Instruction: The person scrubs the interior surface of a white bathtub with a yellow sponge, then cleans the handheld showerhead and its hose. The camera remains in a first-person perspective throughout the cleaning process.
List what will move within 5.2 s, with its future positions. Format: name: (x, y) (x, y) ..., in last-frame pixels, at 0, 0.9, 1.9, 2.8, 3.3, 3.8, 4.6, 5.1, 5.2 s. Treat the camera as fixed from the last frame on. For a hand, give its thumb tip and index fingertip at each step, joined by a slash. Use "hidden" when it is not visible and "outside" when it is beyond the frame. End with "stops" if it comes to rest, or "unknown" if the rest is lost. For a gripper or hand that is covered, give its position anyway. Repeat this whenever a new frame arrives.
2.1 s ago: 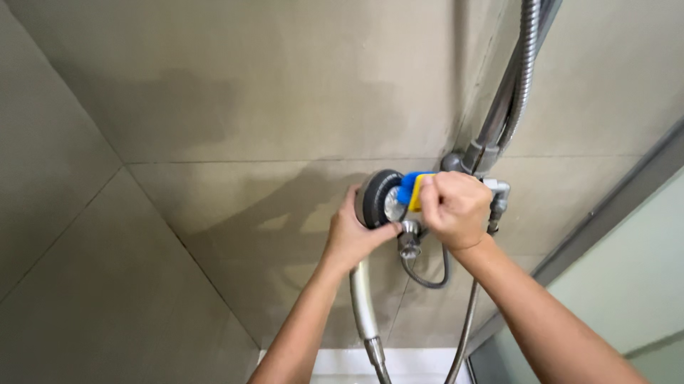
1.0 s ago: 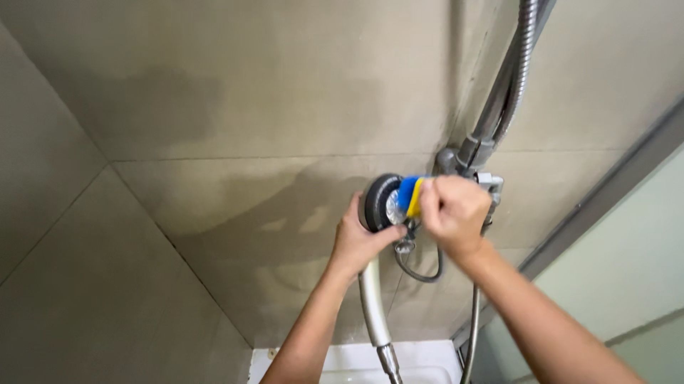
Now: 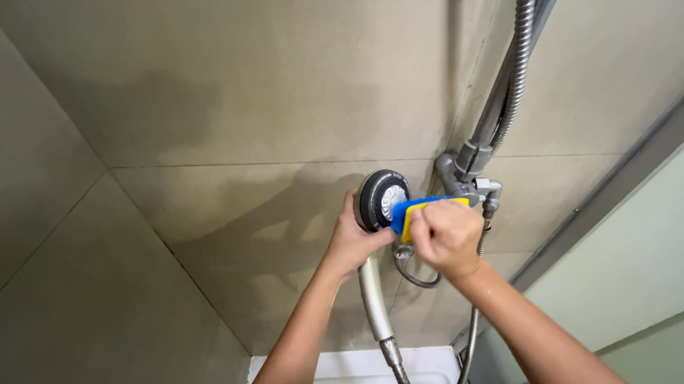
handheld showerhead with hose: (379, 201) (388, 205) (387, 206) (394, 211) (422, 217) (419, 215) (393, 222) (379, 196) (377, 188)
yellow scrub brush with blue bristles: (419, 212) (427, 192) (414, 207) (422, 208) (483, 186) (468, 168) (436, 188) (431, 188) (429, 199)
left hand: (399, 229)/(377, 190) (404, 236)/(377, 194) (408, 239)/(384, 191) (412, 239)/(390, 188) (417, 246)/(418, 186) (415, 246)/(414, 183) (409, 245)/(401, 187) (397, 220)/(374, 168) (395, 215)/(370, 162)
right hand: (419, 204)/(432, 222) (427, 186)/(439, 207) (416, 204)/(424, 208) (433, 195)/(438, 205) (470, 199)/(490, 210) (451, 183)/(485, 198) (421, 196)/(451, 208) (429, 172)/(445, 192) (433, 180)/(439, 202)

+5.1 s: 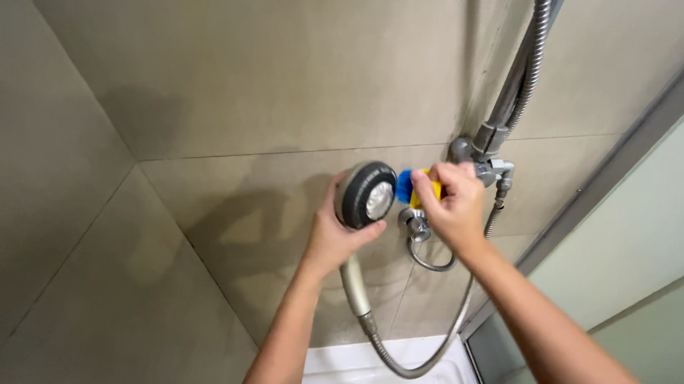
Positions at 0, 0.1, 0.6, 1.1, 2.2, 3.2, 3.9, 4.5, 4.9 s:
handheld showerhead with hose: (366, 197) (363, 190) (358, 187) (359, 183) (361, 184) (360, 185) stops
yellow scrub brush with blue bristles: (418, 188) (416, 199) (404, 198) (390, 191) (411, 182) (389, 201) (387, 201) (389, 198) (390, 192)
left hand: (384, 222)/(359, 170) (382, 217)/(355, 163) (377, 216)/(350, 161) (381, 216)/(337, 163) (377, 217)/(343, 159) (377, 220)/(342, 161) (372, 218)/(337, 162) stops
right hand: (415, 171)/(432, 191) (420, 179)/(426, 202) (413, 184)/(413, 205) (392, 181)/(405, 197) (380, 192)/(398, 204) (383, 179)/(405, 195) (381, 177)/(404, 193) (384, 170)/(408, 188) (388, 168)/(408, 190)

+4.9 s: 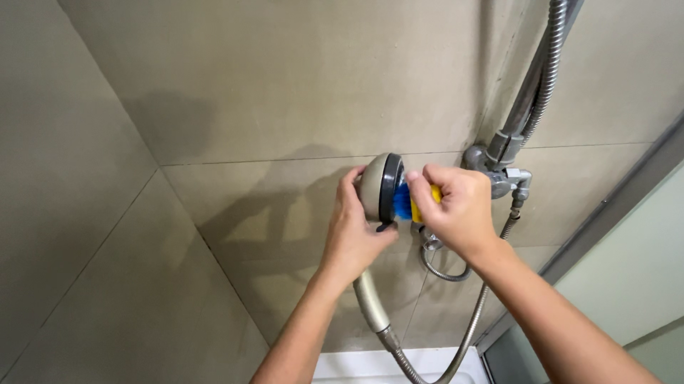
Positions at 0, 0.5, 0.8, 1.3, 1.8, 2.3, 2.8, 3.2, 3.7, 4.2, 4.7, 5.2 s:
handheld showerhead with hose: (378, 190) (376, 192) (377, 189) (375, 187) (369, 179) (366, 179) (368, 182) (380, 189) (389, 201) stops
yellow scrub brush with blue bristles: (414, 202) (410, 209) (410, 206) (407, 212) (404, 186) (402, 193) (406, 204) (416, 200) (444, 198) (425, 201) (425, 208) (425, 218)
left hand: (393, 226)/(358, 167) (392, 226)/(357, 169) (394, 222)/(356, 164) (395, 221)/(356, 162) (389, 216)/(349, 160) (390, 212)/(347, 157) (386, 218)/(347, 159) (399, 224)/(365, 164) (404, 230)/(382, 170) (404, 235)/(383, 177) (397, 232)/(380, 180) (400, 230)/(383, 177)
right hand: (413, 177)/(432, 201) (407, 180)/(430, 200) (405, 180)/(426, 197) (403, 180)/(425, 200) (404, 157)/(421, 180) (403, 165)/(421, 187) (408, 177)/(423, 195) (422, 165)/(440, 192) (415, 176)/(436, 195) (433, 170)/(448, 196) (426, 185)/(441, 208) (431, 194)/(444, 218)

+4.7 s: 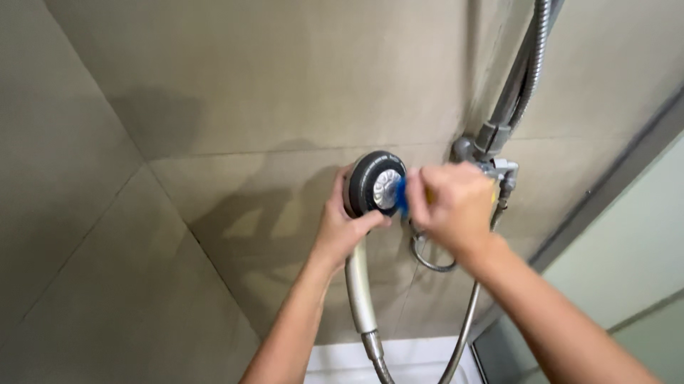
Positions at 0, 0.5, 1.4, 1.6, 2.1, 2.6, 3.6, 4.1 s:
handheld showerhead with hose: (374, 187) (378, 190) (381, 180) (383, 180) (381, 179) (380, 171) (380, 172) (382, 176)
yellow scrub brush with blue bristles: (413, 195) (413, 205) (443, 187) (450, 167) (450, 173) (459, 161) (450, 168) (454, 169)
left hand: (386, 222)/(366, 169) (389, 219)/(369, 165) (388, 217)/(374, 159) (391, 219)/(377, 157) (389, 212)/(372, 155) (392, 206)/(367, 144) (390, 208)/(370, 148) (390, 208)/(374, 150)
right hand: (413, 171)/(429, 194) (419, 180)/(432, 204) (451, 158)/(453, 187) (447, 180)/(461, 175) (417, 196)/(442, 186) (427, 190)/(449, 183) (416, 199)/(439, 191) (415, 197)/(437, 191)

